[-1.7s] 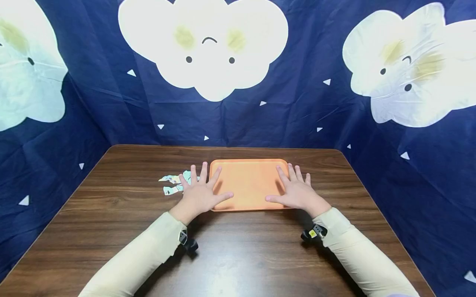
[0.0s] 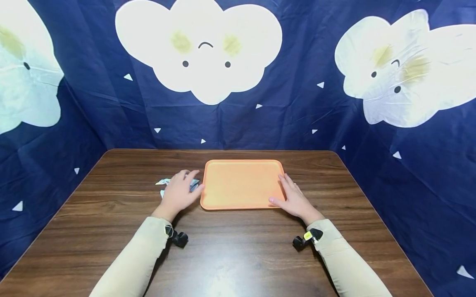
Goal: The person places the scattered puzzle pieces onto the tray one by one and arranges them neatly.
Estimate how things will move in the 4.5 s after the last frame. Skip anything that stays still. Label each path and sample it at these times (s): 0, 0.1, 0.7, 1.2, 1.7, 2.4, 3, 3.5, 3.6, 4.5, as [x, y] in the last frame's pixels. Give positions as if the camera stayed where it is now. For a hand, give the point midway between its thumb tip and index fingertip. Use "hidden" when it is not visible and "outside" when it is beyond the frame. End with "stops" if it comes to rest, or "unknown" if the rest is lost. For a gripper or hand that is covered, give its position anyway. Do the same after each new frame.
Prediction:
long light-blue puzzle piece with yellow print: [164, 181] [164, 181] [164, 181] [170, 182] [170, 181] [181, 176] [197, 172] [212, 168] [215, 168] [224, 169]
left hand: [194, 178] [186, 177] [163, 178] [163, 182] [163, 182] [174, 177] [192, 173] [207, 169] [210, 169] [219, 170]

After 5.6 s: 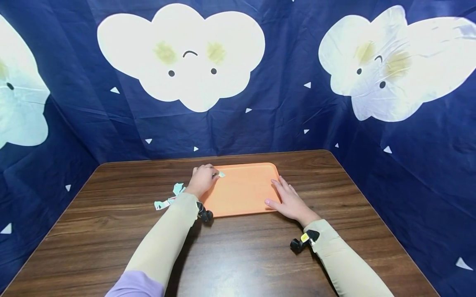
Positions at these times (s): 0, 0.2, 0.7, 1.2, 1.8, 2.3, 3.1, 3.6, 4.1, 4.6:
left hand: [213, 176] [213, 175] [195, 173] [181, 180] [170, 187] [174, 191] [176, 190] stops

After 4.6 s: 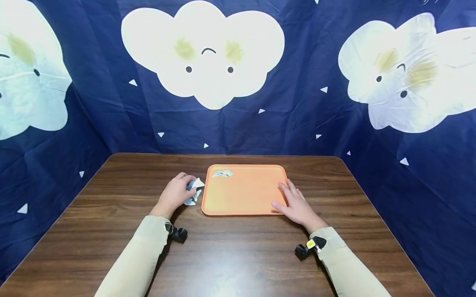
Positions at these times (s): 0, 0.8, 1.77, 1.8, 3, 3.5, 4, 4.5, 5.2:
wide light-blue puzzle piece with dark dot: [196, 184] [214, 177] [235, 169] [235, 169] [243, 172] stops
left hand: [187, 185] [207, 177] [228, 169] [229, 169] [235, 173] [233, 171] [224, 168] [206, 173] [186, 177]

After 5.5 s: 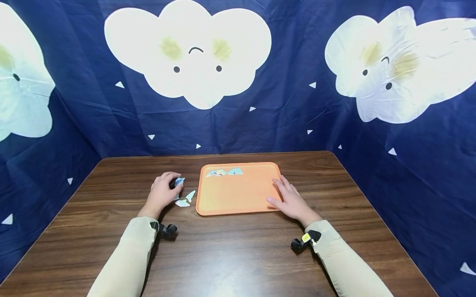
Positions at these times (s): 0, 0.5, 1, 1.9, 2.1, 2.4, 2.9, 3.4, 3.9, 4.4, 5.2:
small plain light-blue puzzle piece: [179, 181] [180, 182] [181, 181] [189, 177] [194, 176] [206, 173] [224, 170] [240, 169] [248, 170] [256, 172] [256, 173]
left hand: [173, 180] [173, 182] [171, 182] [179, 178] [185, 176] [197, 173] [216, 169] [233, 167] [241, 169] [248, 172] [243, 171]

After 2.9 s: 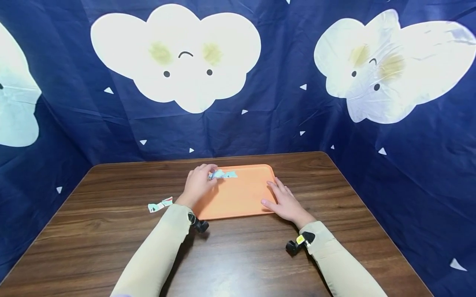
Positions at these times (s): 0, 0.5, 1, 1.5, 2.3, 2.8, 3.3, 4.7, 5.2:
small plain light-blue puzzle piece: [217, 174] [234, 172] [242, 173] [249, 175] stops
left hand: [210, 173] [227, 170] [235, 173] [242, 175] [237, 174] [233, 174] [233, 171] [168, 190] [154, 201]

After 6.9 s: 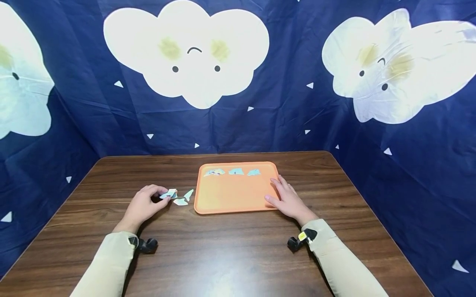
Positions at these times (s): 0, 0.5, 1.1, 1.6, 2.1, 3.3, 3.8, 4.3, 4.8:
notched light-blue puzzle piece with dark mark: [168, 194] [192, 188] [220, 182] [239, 180] [255, 181] [266, 174] stops
left hand: [161, 196] [187, 190] [215, 184] [234, 184] [249, 184] [259, 180] [255, 180] [223, 183] [250, 173]

